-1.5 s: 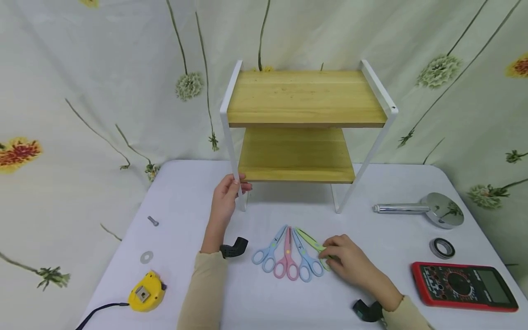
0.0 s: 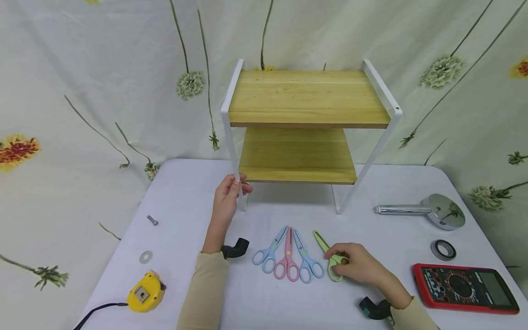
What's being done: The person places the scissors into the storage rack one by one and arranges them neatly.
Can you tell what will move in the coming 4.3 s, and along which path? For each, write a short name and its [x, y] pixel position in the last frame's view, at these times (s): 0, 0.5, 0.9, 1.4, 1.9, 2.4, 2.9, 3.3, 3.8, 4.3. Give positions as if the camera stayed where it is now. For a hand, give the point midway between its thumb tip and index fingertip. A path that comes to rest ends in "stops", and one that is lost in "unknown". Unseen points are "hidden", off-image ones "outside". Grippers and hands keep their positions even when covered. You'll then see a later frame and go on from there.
green scissors: [329, 254] [327, 254] [326, 254] [319, 227] [304, 157] [262, 93] [249, 96] stops
right hand: [318, 264] [316, 265] [315, 264] [309, 239] [287, 176] [242, 108] [234, 105] [235, 105] [235, 105] [262, 127]

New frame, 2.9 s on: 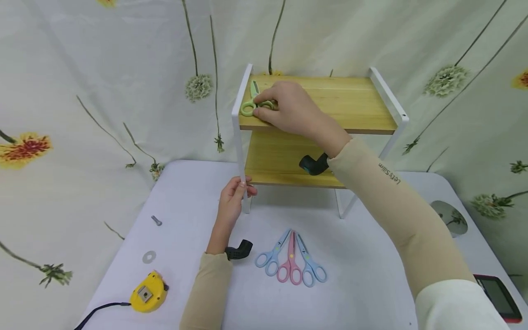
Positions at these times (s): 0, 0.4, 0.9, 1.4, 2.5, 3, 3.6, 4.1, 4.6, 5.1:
blue scissors: [309, 262] [309, 262] [309, 262] [309, 262] [307, 258] [310, 256] [314, 250] [312, 253] [312, 253] [310, 244]
right hand: [243, 108] [244, 108] [244, 108] [271, 130] [293, 254] [294, 254] [301, 250] [298, 255] [298, 257] [300, 249]

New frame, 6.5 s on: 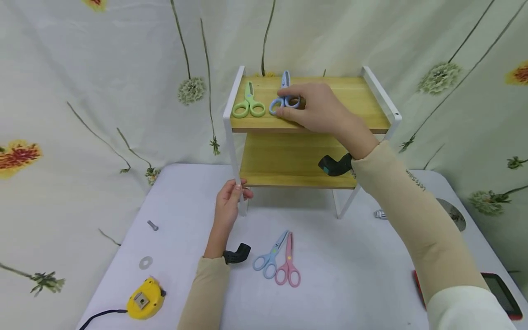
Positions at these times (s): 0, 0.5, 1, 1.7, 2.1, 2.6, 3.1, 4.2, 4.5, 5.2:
pink scissors: [289, 263] [289, 263] [289, 263] [289, 263] [289, 263] [289, 263] [289, 263] [298, 249] [303, 247] [315, 244]
right hand: [268, 103] [268, 107] [267, 109] [270, 107] [280, 106] [291, 217] [277, 246] [286, 247] [290, 243] [300, 246]

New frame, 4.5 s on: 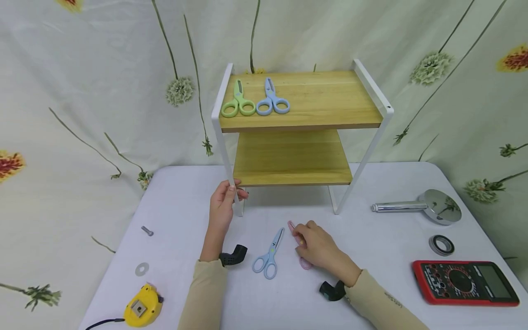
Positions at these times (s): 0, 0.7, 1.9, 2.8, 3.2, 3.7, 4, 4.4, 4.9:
pink scissors: [300, 246] [312, 242] [325, 149] [304, 93] stops
right hand: [286, 242] [297, 245] [311, 172] [284, 103] [283, 108] [295, 114] [259, 235] [249, 269] [260, 278]

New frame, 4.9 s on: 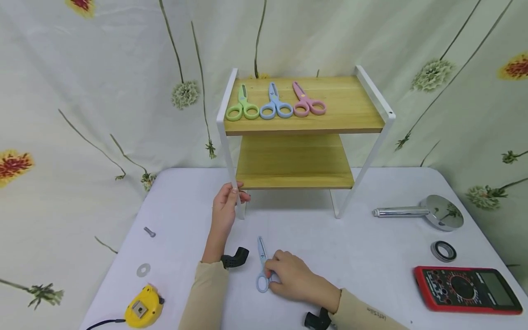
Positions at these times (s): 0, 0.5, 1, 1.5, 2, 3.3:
blue scissors: [265, 266] [269, 271] [272, 274] [329, 186] [350, 96] [339, 101]
right hand: [261, 281] [265, 281] [269, 276] [325, 196] [339, 105] [326, 101]

